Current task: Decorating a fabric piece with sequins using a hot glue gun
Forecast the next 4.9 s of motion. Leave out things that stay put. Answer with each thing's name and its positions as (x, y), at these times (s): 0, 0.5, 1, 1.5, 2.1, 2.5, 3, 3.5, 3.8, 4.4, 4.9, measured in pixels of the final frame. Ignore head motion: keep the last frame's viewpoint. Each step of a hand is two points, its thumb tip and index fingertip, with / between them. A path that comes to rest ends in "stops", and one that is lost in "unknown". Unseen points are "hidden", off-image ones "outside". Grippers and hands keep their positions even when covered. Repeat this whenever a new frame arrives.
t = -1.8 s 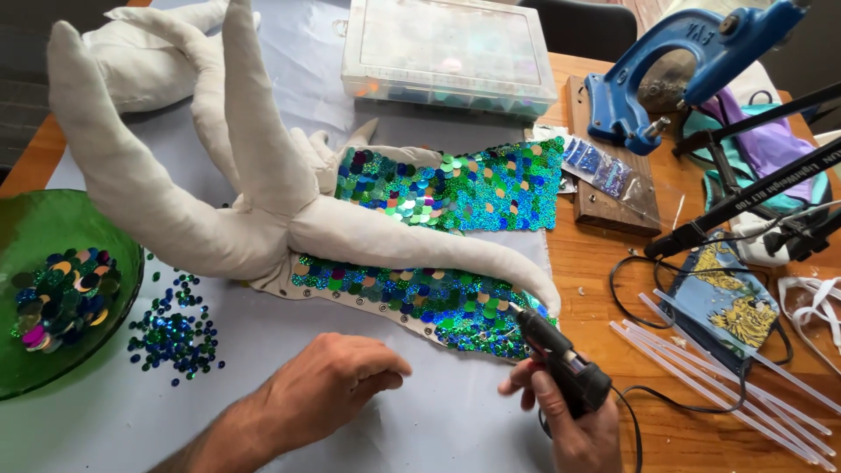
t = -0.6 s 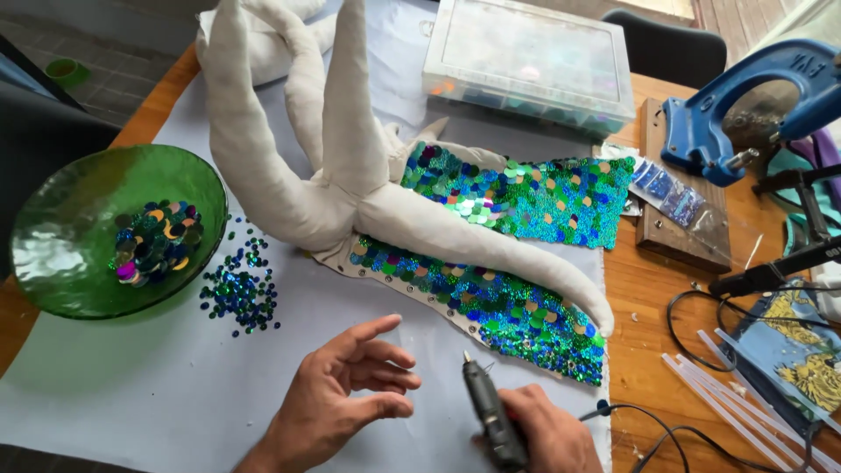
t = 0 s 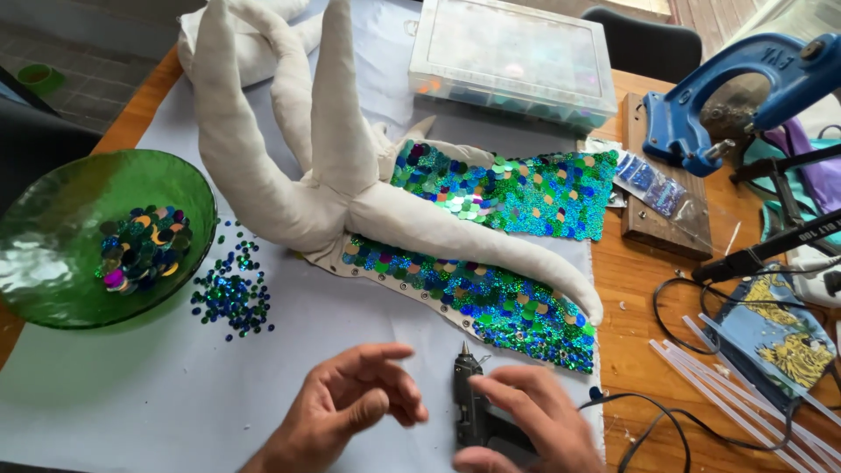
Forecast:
left hand: (383, 399)/(412, 351) (371, 432)/(416, 390) (365, 415)/(415, 375) (397, 409)/(385, 408) (393, 396)/(414, 399) (375, 408)/(420, 374) (397, 413)/(381, 383) (411, 429)/(398, 409) (410, 438)/(424, 401) (405, 451)/(404, 416) (379, 435)/(361, 430)
right hand: (463, 465)/(473, 383) (452, 386)/(451, 363) (475, 374)/(475, 380) (532, 405)/(527, 394) (403, 409)/(397, 395) (420, 385)/(426, 383) (552, 379)/(541, 412) (439, 421)/(438, 404) (430, 401)/(431, 403) (694, 279)/(681, 252) (651, 342)/(638, 293)

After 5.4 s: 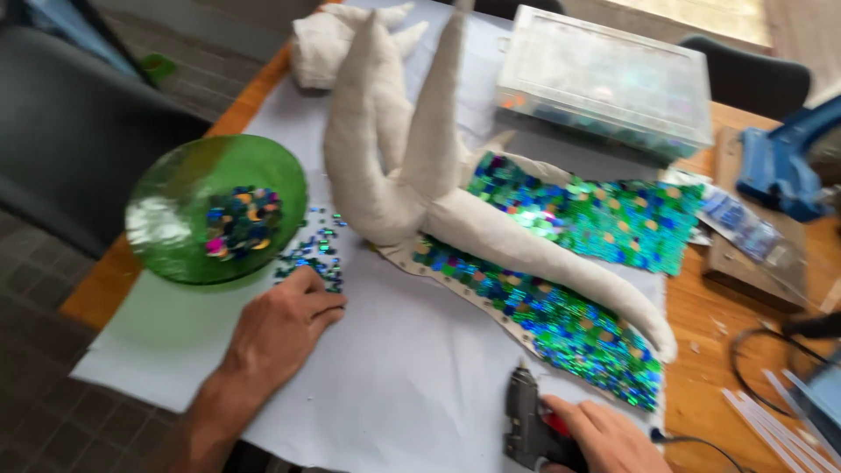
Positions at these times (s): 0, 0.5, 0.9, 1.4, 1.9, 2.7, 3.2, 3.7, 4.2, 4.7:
black hot glue gun with red trigger: (528, 423) (652, 384) (659, 339) (647, 332) (657, 334) (695, 339) (726, 345) (667, 356) (671, 360) (650, 354)
left hand: (338, 315)/(344, 305) (420, 329)/(418, 321) (534, 326)/(524, 319) (535, 322)/(530, 323) (538, 322)/(530, 326) (517, 321)/(535, 330) (495, 335)/(492, 339) (332, 293)/(337, 277) (327, 282)/(332, 281) (494, 326)/(496, 325)
right hand: (543, 467)/(546, 400) (607, 425)/(611, 437) (594, 351)/(607, 409) (592, 345)/(587, 396) (599, 347)/(588, 396) (648, 367)/(595, 383) (693, 395)/(639, 378) (680, 394)/(618, 387) (678, 395)/(618, 386) (611, 376)/(579, 398)

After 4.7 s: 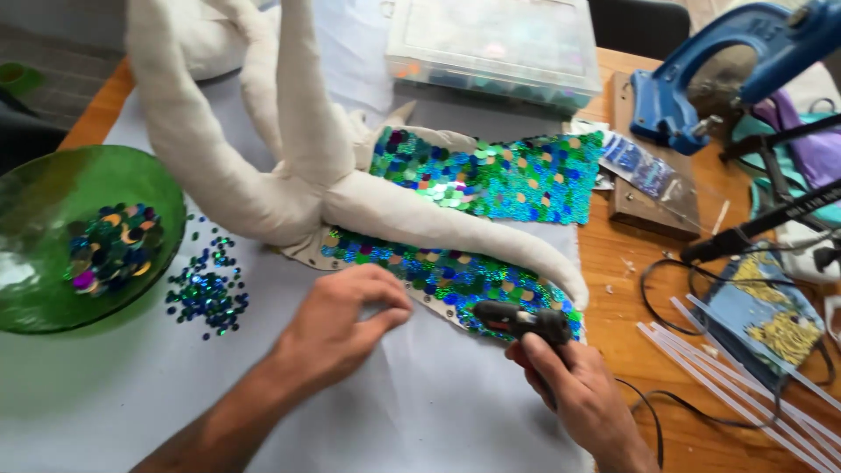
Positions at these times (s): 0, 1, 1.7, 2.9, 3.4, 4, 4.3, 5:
black hot glue gun with red trigger: (528, 322) (513, 304) (535, 305) (549, 312) (552, 316) (547, 317) (544, 319) (516, 311)
left hand: (407, 312)/(410, 311) (453, 300)/(455, 301) (428, 305)/(446, 306) (242, 298)/(248, 285) (228, 287)/(234, 290) (246, 304)/(257, 297) (250, 303)/(254, 308) (450, 309)/(444, 307)
right hand: (531, 337)/(508, 364) (509, 310)/(506, 361) (541, 319)/(515, 356) (562, 334)/(520, 337) (562, 336)/(525, 334) (558, 337)/(525, 336) (557, 339)/(520, 347) (516, 321)/(515, 368)

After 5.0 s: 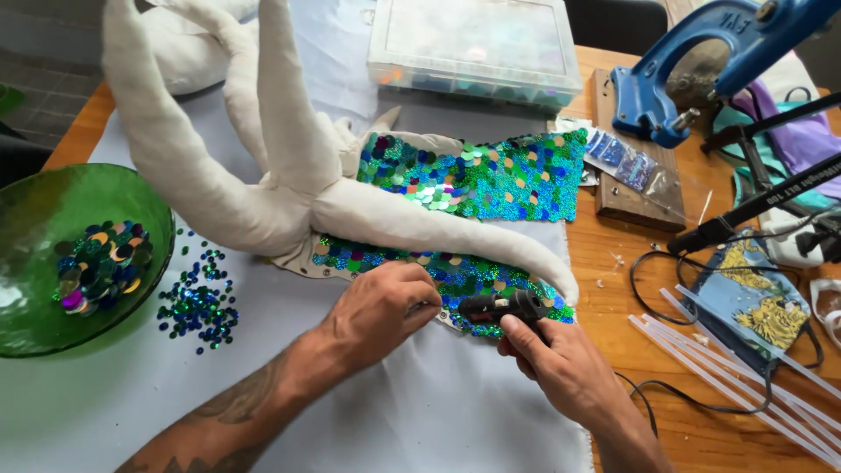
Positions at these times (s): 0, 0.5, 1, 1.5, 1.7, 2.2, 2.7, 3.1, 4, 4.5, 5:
black hot glue gun with red trigger: (506, 307) (502, 305) (516, 310) (534, 312) (535, 312) (534, 312) (556, 335) (546, 333) (527, 331) (511, 319) (502, 316)
left hand: (441, 309)/(435, 307) (450, 303)/(441, 308) (426, 313)/(445, 308) (432, 310)/(436, 316) (423, 317)/(441, 312) (402, 332)/(442, 329) (252, 338)/(250, 327) (231, 321)/(235, 297) (277, 306)/(286, 299) (441, 318)/(441, 321) (445, 314)/(446, 316)
right hand: (506, 318)/(508, 364) (502, 313)/(508, 363) (524, 321)/(509, 362) (553, 327)/(518, 355) (554, 328)/(518, 355) (553, 329)/(517, 352) (570, 353)/(538, 358) (565, 352)/(542, 337) (536, 347)/(517, 373) (512, 333)/(506, 375) (501, 324)/(505, 373)

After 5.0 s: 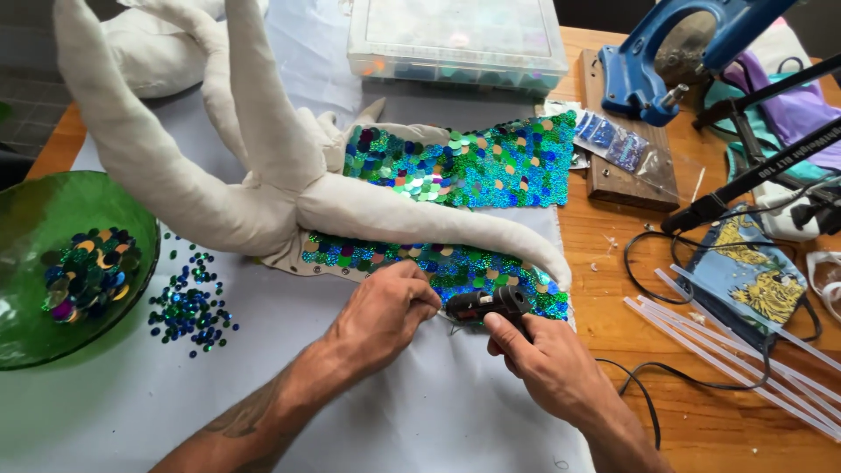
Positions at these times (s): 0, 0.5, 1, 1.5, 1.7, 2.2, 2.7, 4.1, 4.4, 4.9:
black hot glue gun with red trigger: (491, 306) (492, 304) (505, 308) (524, 309) (525, 310) (524, 309) (481, 272) (563, 361) (441, 413) (372, 404)
left hand: (436, 307)/(437, 308) (436, 307)/(438, 310) (434, 306)/(432, 304) (413, 317)/(427, 321) (401, 319)/(434, 314) (411, 333)/(437, 314) (413, 332)/(436, 313) (393, 344)/(364, 347) (437, 443)/(460, 376) (365, 433)/(397, 400)
right hand: (490, 314)/(498, 363) (491, 312)/(501, 363) (509, 323)/(505, 366) (544, 326)/(510, 354) (547, 327)/(513, 356) (539, 331)/(500, 322) (477, 304)/(454, 280) (540, 374)/(517, 376) (469, 425)/(462, 397) (486, 398)/(485, 379)

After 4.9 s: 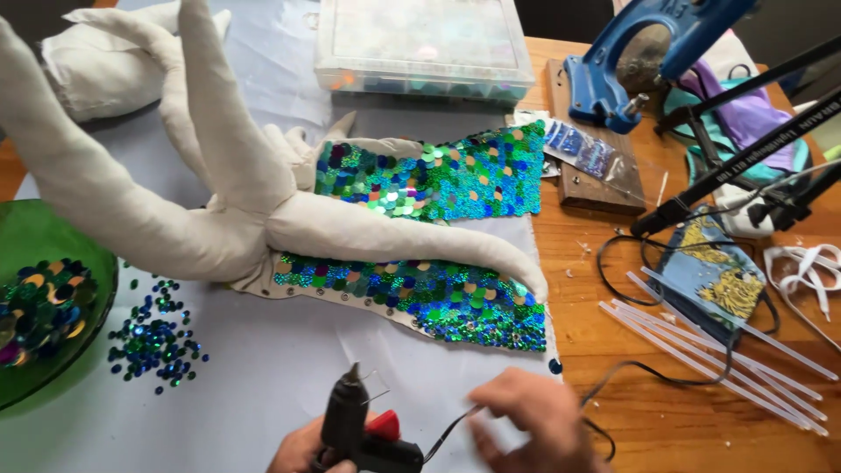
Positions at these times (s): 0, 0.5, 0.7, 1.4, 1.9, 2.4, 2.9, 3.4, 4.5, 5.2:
black hot glue gun with red trigger: (355, 427) (358, 418) (364, 419) (361, 408) (363, 412) stops
translucent glue stick: (723, 325) (723, 325) (723, 325) (763, 338) (676, 328) (537, 311) (526, 314) (529, 319) (540, 316) (540, 330)
left hand: (349, 458)/(381, 420) (351, 451)/(379, 412) (359, 448)/(379, 415) (354, 445)/(381, 407) (355, 441)/(385, 404) (351, 449)/(378, 420) (352, 450)/(382, 417) (352, 450)/(382, 408) (352, 449)/(382, 412) (352, 450)/(380, 420)
right hand: (470, 419)/(468, 399) (508, 363)/(512, 373) (482, 340)/(490, 335) (665, 288)/(666, 271) (571, 292)/(565, 284) (438, 330)/(435, 322) (428, 328)/(427, 323) (432, 321)/(430, 313) (437, 338)/(421, 320) (434, 333)/(426, 322)

